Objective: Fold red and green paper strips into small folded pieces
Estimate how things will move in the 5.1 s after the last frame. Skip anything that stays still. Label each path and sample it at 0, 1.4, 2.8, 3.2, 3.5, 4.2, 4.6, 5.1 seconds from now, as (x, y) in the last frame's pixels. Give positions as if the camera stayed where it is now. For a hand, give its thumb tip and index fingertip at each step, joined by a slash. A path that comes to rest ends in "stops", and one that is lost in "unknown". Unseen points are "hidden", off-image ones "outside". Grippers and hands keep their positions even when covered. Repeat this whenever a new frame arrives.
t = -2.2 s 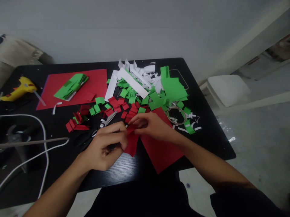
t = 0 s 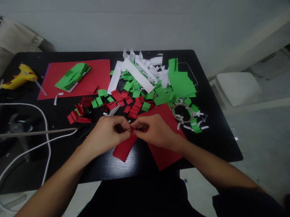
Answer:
creased red paper strip: (126, 145) (133, 136) (129, 138) (126, 139) (127, 138) (126, 139) (129, 137) (136, 141)
left hand: (129, 131)/(129, 133) (132, 123)/(128, 130) (133, 126)/(125, 132) (131, 124)/(125, 131) (130, 122)/(125, 131) (130, 120)/(124, 131) (129, 119)/(122, 132) (126, 131)/(137, 129)
right hand: (135, 132)/(129, 129) (134, 121)/(132, 122) (136, 121)/(132, 117) (136, 122)/(130, 121) (136, 120)/(129, 121) (135, 122)/(130, 120) (137, 120)/(132, 119) (136, 125)/(131, 123)

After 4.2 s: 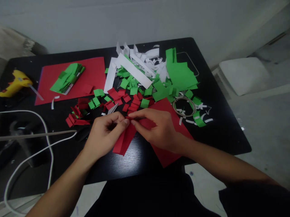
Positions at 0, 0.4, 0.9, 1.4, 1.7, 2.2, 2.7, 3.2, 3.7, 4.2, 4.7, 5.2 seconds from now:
creased red paper strip: (126, 139) (128, 137) (136, 140) (134, 141) (122, 136) (124, 140) (130, 139) (132, 141) (138, 143) (139, 139) (142, 137) (142, 136)
left hand: (129, 119)/(123, 131) (128, 117)/(121, 132) (125, 130)/(136, 128) (126, 133)/(130, 131) (124, 133)/(129, 128) (127, 132)/(130, 131) (125, 132)/(130, 134) (128, 135)/(131, 137) (125, 136)/(129, 135) (124, 139)/(133, 141) (132, 144)/(131, 147) (133, 145)/(131, 147)
right hand: (134, 120)/(127, 119) (135, 119)/(130, 118) (135, 123)/(129, 122) (133, 124)/(130, 123) (138, 120)/(131, 120) (139, 130)/(133, 130) (140, 131)/(136, 134) (141, 136)/(138, 138) (141, 135)/(140, 136) (141, 140)/(138, 136) (142, 148)/(139, 141) (145, 151)/(140, 140)

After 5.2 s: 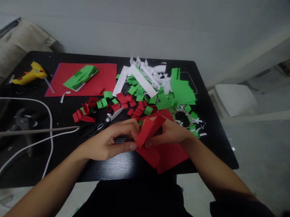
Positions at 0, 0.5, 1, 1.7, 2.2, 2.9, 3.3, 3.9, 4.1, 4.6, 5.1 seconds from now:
creased red paper strip: (145, 139) (144, 139) (148, 142) (145, 136) (140, 136) (139, 137) (133, 141) (135, 142) (134, 141) (136, 140) (134, 145)
left hand: (137, 145)/(134, 147) (136, 148)/(135, 149) (138, 149)/(138, 152) (136, 128)/(138, 126) (132, 131)/(133, 129) (128, 127)/(134, 125) (127, 127)/(138, 127) (129, 127)/(137, 126) (129, 127)/(136, 124) (131, 128)/(138, 122) (129, 128)/(139, 126)
right hand: (147, 152)/(143, 141) (146, 153)/(142, 142) (146, 151)/(145, 141) (143, 129)/(144, 129) (144, 129)/(143, 130) (148, 132)/(142, 129) (138, 127)/(138, 122) (137, 126)/(134, 122) (137, 126)/(135, 122) stops

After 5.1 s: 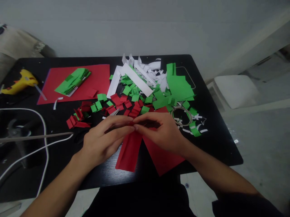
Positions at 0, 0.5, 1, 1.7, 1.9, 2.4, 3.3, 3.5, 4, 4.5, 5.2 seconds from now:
creased red paper strip: (130, 149) (135, 147) (139, 145) (139, 146) (136, 147) (130, 146) (131, 145) (134, 146) (131, 135) (131, 135) (132, 122)
left hand: (124, 131)/(134, 129) (127, 132)/(134, 126) (130, 126)/(132, 127) (129, 127)/(132, 128) (129, 131)/(134, 122) (129, 133)/(137, 126) (129, 133)/(132, 128) (130, 135)/(132, 130) (128, 132)/(129, 128) (128, 135)/(131, 134) (130, 128)/(126, 123)
right hand: (133, 127)/(130, 125) (133, 128)/(131, 126) (135, 125)/(133, 124) (135, 126)/(133, 126) (136, 126)/(133, 126) (139, 127)/(132, 126) (135, 132)/(130, 129) (135, 134)/(132, 130) (145, 122)/(134, 126) (137, 138)/(138, 135) (133, 129)/(139, 118)

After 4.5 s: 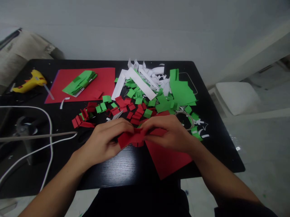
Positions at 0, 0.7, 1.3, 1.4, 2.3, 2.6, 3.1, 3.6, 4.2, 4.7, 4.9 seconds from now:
creased red paper strip: (135, 136) (136, 124) (136, 132) (137, 131) (138, 129) (139, 128) (139, 129) stops
left hand: (132, 136)/(135, 135) (134, 130)/(130, 124) (125, 126)/(134, 128) (124, 124)/(131, 123) (136, 127)/(134, 118) (135, 129)/(135, 120) (134, 128)/(135, 120) (136, 129)/(135, 120) (136, 127)/(136, 120) stops
right hand: (141, 139)/(141, 137) (137, 131)/(143, 120) (138, 125)/(139, 121) (138, 129)/(141, 121) (138, 124)/(141, 121) (138, 125)/(138, 122) (138, 126)/(138, 122) (138, 125)/(138, 122) (138, 128)/(137, 120) stops

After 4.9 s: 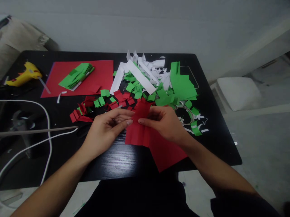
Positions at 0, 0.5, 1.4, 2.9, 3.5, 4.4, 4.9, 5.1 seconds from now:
creased red paper strip: (139, 125) (138, 126) (141, 130) (132, 113) (133, 113) stops
left hand: (134, 121)/(135, 114) (136, 121)/(133, 115) (130, 124)/(136, 123) (133, 114)/(130, 120) (134, 116)/(130, 120) (136, 118)/(132, 127) (135, 118)/(130, 127) (135, 119)/(132, 125)
right hand: (136, 122)/(137, 115) (135, 123)/(138, 116) (143, 123)/(137, 120) (133, 119)/(137, 123) (134, 119)/(138, 122) (134, 120)/(134, 120) (135, 122)/(138, 123) (135, 121)/(139, 124)

